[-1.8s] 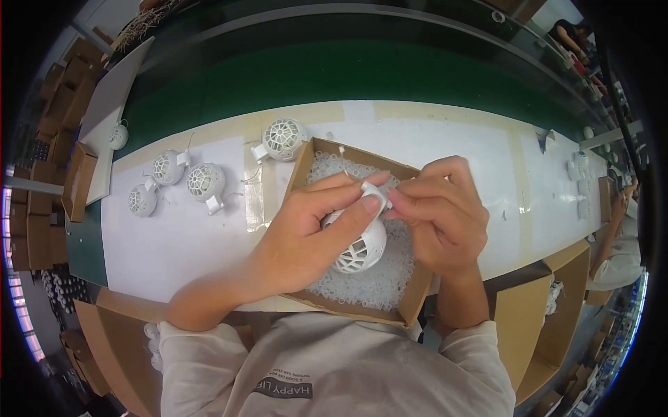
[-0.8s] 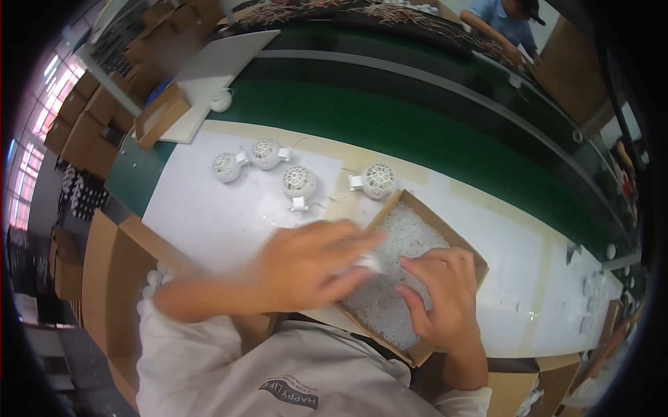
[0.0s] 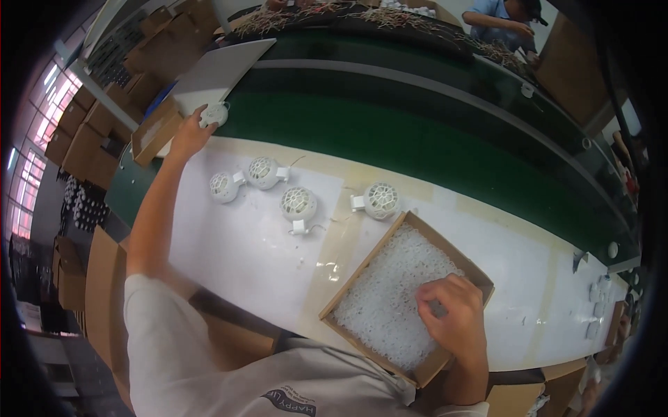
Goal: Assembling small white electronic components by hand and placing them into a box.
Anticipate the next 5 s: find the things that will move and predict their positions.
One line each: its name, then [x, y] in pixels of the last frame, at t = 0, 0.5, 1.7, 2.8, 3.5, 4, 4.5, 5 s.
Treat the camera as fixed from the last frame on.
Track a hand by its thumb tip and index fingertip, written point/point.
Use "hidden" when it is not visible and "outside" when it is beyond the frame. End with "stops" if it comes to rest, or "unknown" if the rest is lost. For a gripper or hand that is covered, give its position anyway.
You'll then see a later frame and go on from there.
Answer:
white round mini fan head with wires: [214, 115] [261, 109] [404, 258] [416, 273] [405, 276] [408, 276] [422, 301] [408, 323]
left hand: [214, 125]/[206, 106] [250, 99]/[258, 90] [413, 236]/[438, 214] [433, 262]/[433, 257] [433, 287]/[442, 270] [430, 284]/[447, 259] [436, 313]/[468, 269] [444, 301]/[451, 280]
right hand: [423, 299]/[424, 298] [422, 299]/[418, 294] [426, 295]/[427, 283] [441, 294]/[445, 280] [441, 293]/[447, 278] [439, 301]/[445, 292] [439, 301]/[445, 288] [441, 301]/[448, 299]

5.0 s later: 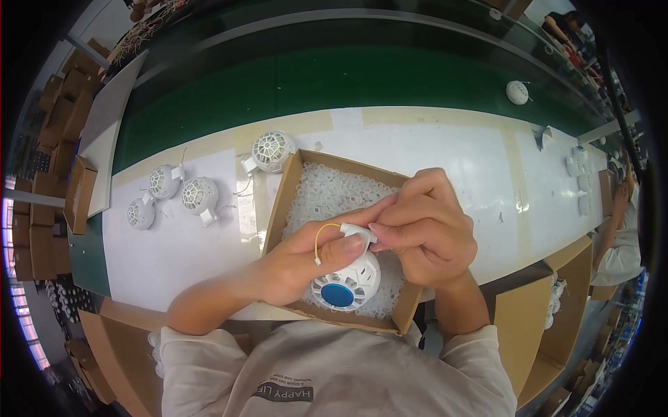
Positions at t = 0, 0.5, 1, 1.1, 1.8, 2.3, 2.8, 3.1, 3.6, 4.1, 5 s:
white round mini fan head with wires: [345, 275] [320, 218] [304, 207] [313, 200] [337, 217] [341, 226] [346, 247] [279, 268] hidden hidden hidden
white round mini fan head with wires: [273, 151] [273, 151] [273, 151] [273, 151] [273, 151] [273, 151] [273, 151] [273, 151] [273, 151] [274, 157] [308, 192]
left hand: [365, 239]/[383, 206] [338, 210]/[336, 142] [289, 179]/[315, 131] [298, 158]/[333, 140] [341, 213]/[344, 178] [364, 240]/[361, 159] [378, 259]/[355, 179] [301, 289]/[294, 210] [136, 334]/[119, 304] [253, 156]/[287, 151] [340, 191]/[341, 168]
right hand: [373, 236]/[377, 231] [375, 217]/[378, 200] [359, 232]/[354, 226] [363, 231]/[356, 225] [382, 212]/[377, 195] [373, 218]/[373, 203] [384, 216]/[384, 214] [343, 253]/[345, 234] [363, 239]/[365, 233] [358, 234]/[353, 231] [379, 213]/[372, 200]

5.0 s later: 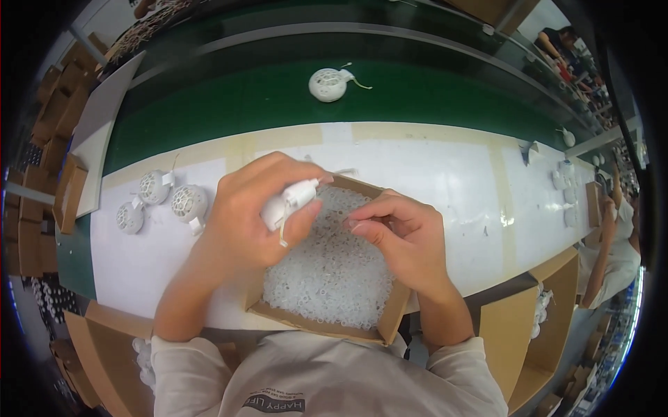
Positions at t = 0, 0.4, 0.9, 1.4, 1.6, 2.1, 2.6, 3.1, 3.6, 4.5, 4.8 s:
white round mini fan head with wires: [282, 206] [327, 223] [350, 216] [371, 214] [377, 213] [386, 226] [418, 256] [410, 272] [395, 208] [399, 191] [372, 203]
left hand: [316, 206]/[317, 183] [368, 241]/[359, 220] [388, 234]/[379, 215] [396, 227]/[396, 202] [391, 216]/[397, 192] [408, 231]/[408, 203] [437, 290]/[429, 249] [421, 218]/[438, 221] [408, 171]/[389, 150] [395, 152]/[404, 151] [401, 190]/[400, 175]
right hand: [356, 228]/[349, 215] [382, 228]/[380, 215] [402, 229]/[403, 222] [433, 205]/[439, 195] [428, 208]/[435, 197] [425, 207]/[429, 194] [430, 252]/[434, 240] [419, 235]/[428, 228] [422, 220]/[419, 203] [413, 215]/[411, 214] [418, 204]/[417, 204]

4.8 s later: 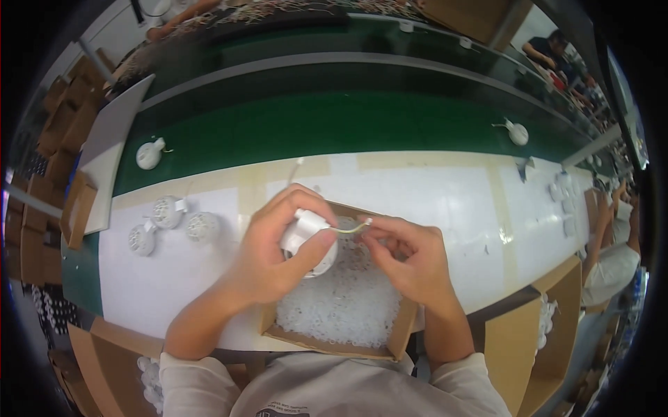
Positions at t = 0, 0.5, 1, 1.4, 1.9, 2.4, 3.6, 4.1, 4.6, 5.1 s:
white round mini fan head with wires: [309, 245] [322, 250] [329, 258] [339, 252] [332, 258] [340, 260] [364, 295] [362, 285] [147, 372] hidden
left hand: [329, 235]/[331, 217] [346, 256]/[346, 237] [352, 269]/[354, 240] [360, 269]/[362, 226] [355, 272]/[353, 253] [360, 286]/[360, 263] [379, 257]/[392, 232] [371, 258]/[377, 215] [151, 375]/[134, 349] [121, 228]/[114, 203]
right hand: [372, 242]/[370, 242] [385, 247]/[379, 234] [366, 255]/[361, 242] [382, 268]/[374, 258] [378, 267]/[372, 253] [403, 264]/[399, 258] [386, 264]/[391, 255] [381, 262]/[382, 247] [389, 263]/[383, 247] [383, 265]/[379, 257]

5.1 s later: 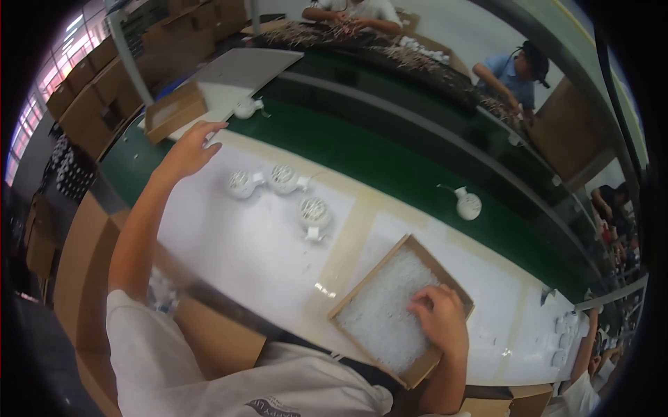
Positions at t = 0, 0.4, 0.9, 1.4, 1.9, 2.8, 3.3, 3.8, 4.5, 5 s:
white round mini fan head with wires: [245, 107] [240, 104] [289, 168] stops
white round mini fan head with wires: [469, 205] [469, 205] [469, 205] [466, 188] [453, 275] [427, 283] [425, 300] [415, 309] [432, 270] [426, 284]
left hand: [218, 150]/[225, 127] [238, 111]/[240, 94] [285, 135]/[298, 113] [437, 172]/[448, 158] [434, 281]/[459, 243] [430, 295]/[462, 270] [435, 324]/[472, 263] [447, 318]/[456, 261] [441, 289]/[467, 235] [452, 267]/[454, 248]
right hand: [417, 306]/[419, 299] [413, 302]/[414, 295] [420, 309]/[424, 302] [414, 290]/[413, 286] [472, 287]/[477, 275] [472, 290]/[470, 277] [453, 290]/[456, 279] [452, 292]/[460, 281] [432, 308]/[433, 298] [432, 307]/[430, 304]

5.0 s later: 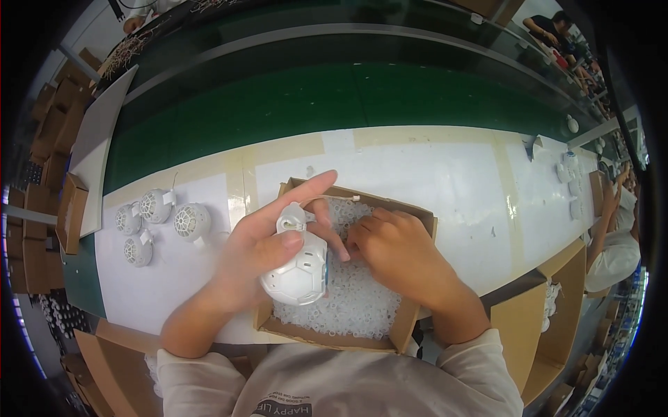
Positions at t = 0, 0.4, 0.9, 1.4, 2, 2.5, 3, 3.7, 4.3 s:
white round mini fan head with wires: [295, 266] [296, 253] [277, 241] [285, 246] [302, 256] [314, 276] [313, 242] [337, 300] [193, 382]
left hand: [304, 235]/[330, 177] [317, 245]/[311, 166] [304, 240]/[302, 172] [307, 243]/[320, 186] [326, 268]/[342, 200] [337, 296]/[363, 207] [337, 261]/[329, 206] [332, 234]/[364, 258] [198, 378]/[179, 359]
right hand: [369, 247]/[362, 245] [370, 235]/[361, 232] [353, 265]/[354, 257] [350, 249]/[352, 249] [366, 218]/[362, 209] [351, 253]/[354, 241] [360, 240]/[358, 224] [379, 236]/[378, 242] [363, 268]/[349, 230]

